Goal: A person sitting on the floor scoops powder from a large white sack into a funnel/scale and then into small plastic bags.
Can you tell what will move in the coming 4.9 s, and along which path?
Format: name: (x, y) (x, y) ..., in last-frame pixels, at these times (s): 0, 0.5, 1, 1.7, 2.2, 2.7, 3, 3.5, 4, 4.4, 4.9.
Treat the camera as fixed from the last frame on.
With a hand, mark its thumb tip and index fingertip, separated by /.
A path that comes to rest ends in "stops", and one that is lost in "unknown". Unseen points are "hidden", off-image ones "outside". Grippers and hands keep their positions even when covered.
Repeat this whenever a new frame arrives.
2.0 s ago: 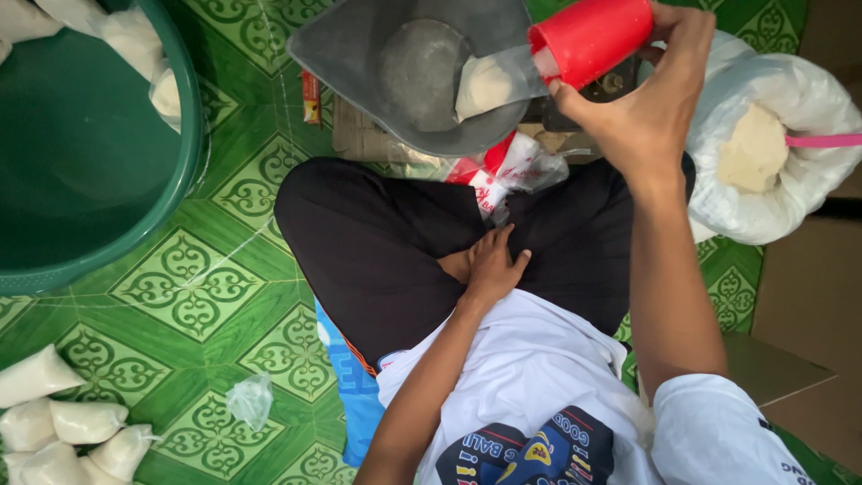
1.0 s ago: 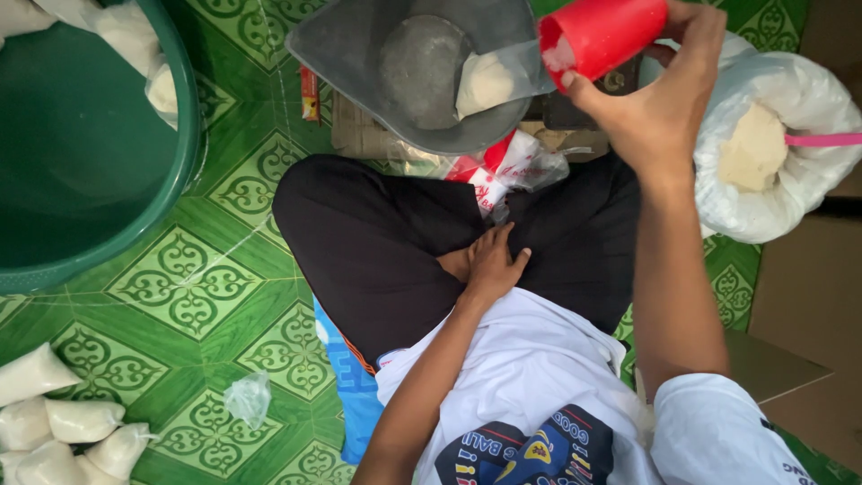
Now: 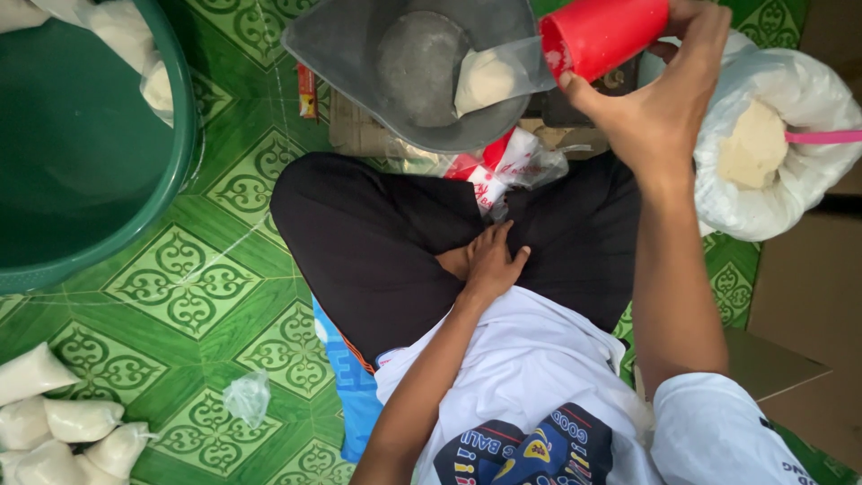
red plastic cup: (603, 32) (598, 31) (605, 30) (606, 28) (619, 39) (667, 102) (738, 137) (811, 156) (822, 157) (825, 155) (830, 152)
left hand: (525, 249)/(511, 222) (525, 249)/(511, 221) (526, 249)/(511, 221) (527, 249)/(512, 221) (523, 248)/(512, 222) (520, 248)/(514, 225) (530, 239)/(526, 222) (748, 184)/(779, 165) (748, 150)/(820, 137) (767, 159)/(811, 144) (765, 143)/(765, 145)
right hand: (571, 73)/(659, 18) (556, 73)/(650, 19) (564, 68)/(659, 23) (563, 66)/(661, 18) (641, 56)/(667, 19) (724, 108)/(718, 82) (784, 139)/(794, 132) (848, 153)/outside (857, 157)/outside outside (856, 156)/outside

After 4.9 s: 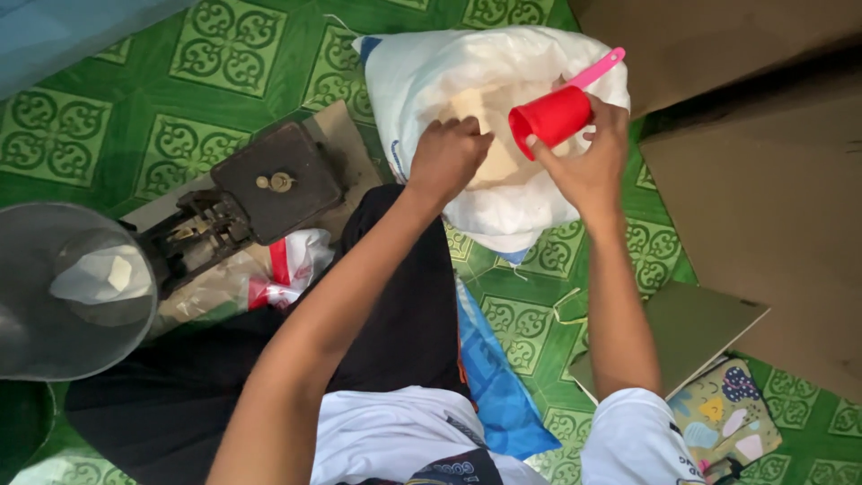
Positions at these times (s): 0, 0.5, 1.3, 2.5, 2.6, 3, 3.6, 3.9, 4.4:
red plastic cup: (550, 121) (555, 115) (508, 139) (514, 135) stops
left hand: (481, 147)/(486, 147) (466, 139)/(471, 123) (462, 143)/(460, 141) (551, 284)/(547, 194) (494, 298)/(489, 227) (237, 384)/(237, 354) (20, 326)/outside (67, 282)/(36, 257) (23, 286)/(12, 264)
right hand: (529, 141)/(585, 97) (531, 147)/(590, 97) (514, 134)/(548, 105) (562, 154)/(608, 117) (563, 152)/(590, 123) (409, 209)/(452, 178) (105, 266)/(89, 238) (112, 263)/(108, 237) (80, 269)/(66, 260)

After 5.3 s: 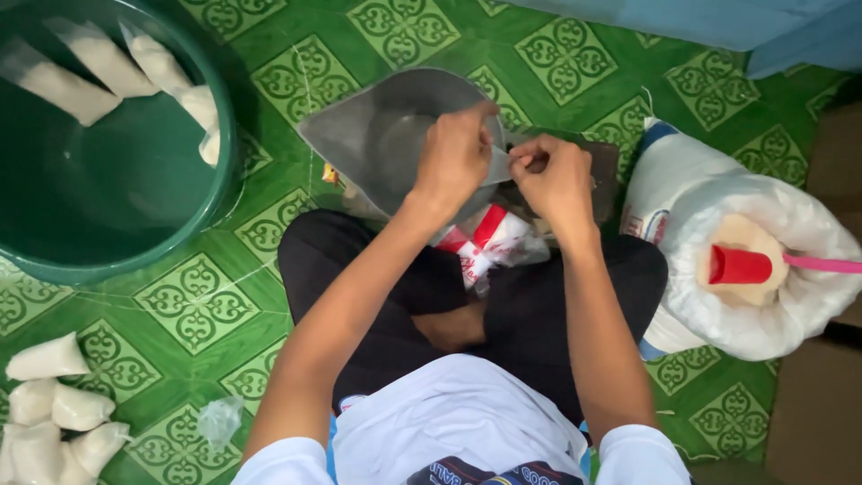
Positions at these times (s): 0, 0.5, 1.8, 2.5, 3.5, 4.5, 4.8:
red plastic cup: (739, 265) (739, 265) (739, 265) (737, 266) (720, 261) (768, 264) (776, 254)
small clear plastic bag of powder: (490, 164) (478, 168) (471, 169) stops
left hand: (483, 144)/(497, 117) (471, 139)/(471, 97) (506, 153)/(489, 88) (607, 335)/(609, 289) (610, 333)/(609, 288) (552, 333)/(554, 305) (449, 295)/(439, 278)
right hand: (526, 162)/(515, 156) (505, 158)/(507, 137) (520, 175)/(532, 146) (739, 258)/(775, 251) (745, 271)/(781, 279) (841, 288)/(845, 274) (852, 278)/(853, 267)

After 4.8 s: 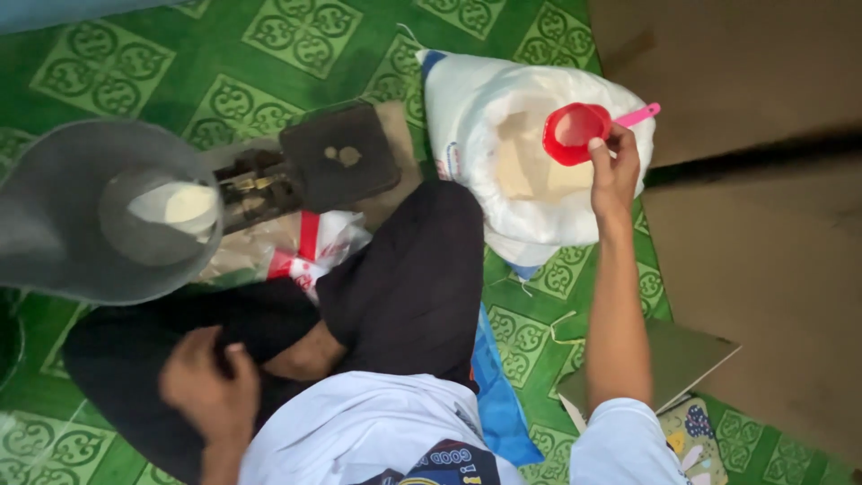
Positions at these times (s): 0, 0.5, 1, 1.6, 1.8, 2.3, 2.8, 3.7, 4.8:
red plastic cup: (576, 132) (368, 137) (96, 212) (28, 228) (13, 234) outside outside outside (42, 227)
left hand: (230, 345)/(215, 332) (111, 383)/(112, 414) (92, 393)/(118, 403) (74, 405)/(108, 400) (69, 409)/(96, 395) (70, 408)/(106, 406) (75, 408)/(106, 415) (71, 407)/(102, 416) (68, 404)/(91, 405)
right hand: (596, 141)/(600, 126) (417, 124)/(427, 102) (197, 180)/(206, 129) (156, 208)/(136, 143) (151, 213)/(118, 148) (135, 218)/(99, 151) (139, 221)/(93, 155) (136, 225)/(88, 162) (164, 211)/(127, 154)

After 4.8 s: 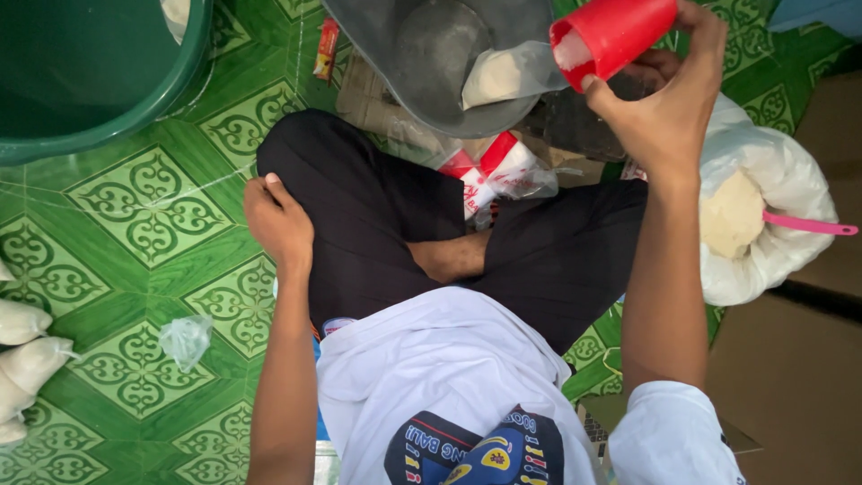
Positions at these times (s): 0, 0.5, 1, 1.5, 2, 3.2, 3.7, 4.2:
red plastic cup: (613, 34) (606, 33) (603, 34) (595, 34) (592, 36) (604, 37) (607, 36) (625, 35)
right hand: (594, 75)/(663, 12) (577, 79)/(656, 14) (578, 84)/(653, 15) (571, 79)/(649, 8) (565, 78)/(646, 4) (581, 82)/(663, 10) (582, 80)/outside (617, 70)/(674, 17)

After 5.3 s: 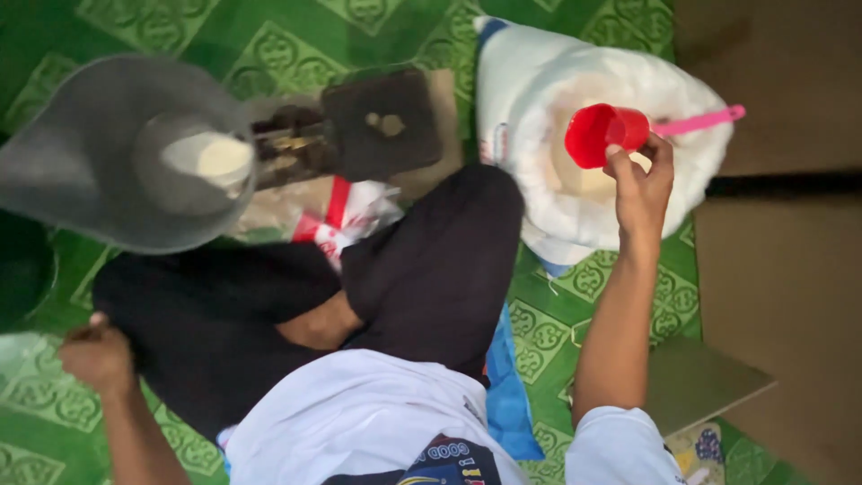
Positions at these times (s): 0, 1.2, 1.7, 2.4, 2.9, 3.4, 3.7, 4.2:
red plastic cup: (606, 135) (618, 139) (635, 141) (608, 120) (379, 108) (180, 112) (159, 112) (142, 117)
left hand: (94, 314)/(98, 327) (78, 317)/(90, 322) (75, 318)/(78, 320) (101, 319)/(95, 323) (119, 317)/(120, 317) (108, 317)/(113, 319) (103, 318)/(109, 319) (100, 318)/(108, 323)
right hand: (615, 148)/(635, 133) (623, 143)/(635, 147) (653, 152)/(645, 152) (631, 136)/(637, 111) (392, 131)/(414, 71) (206, 161)/(199, 68) (186, 164)/(175, 74) (172, 170)/(152, 81)

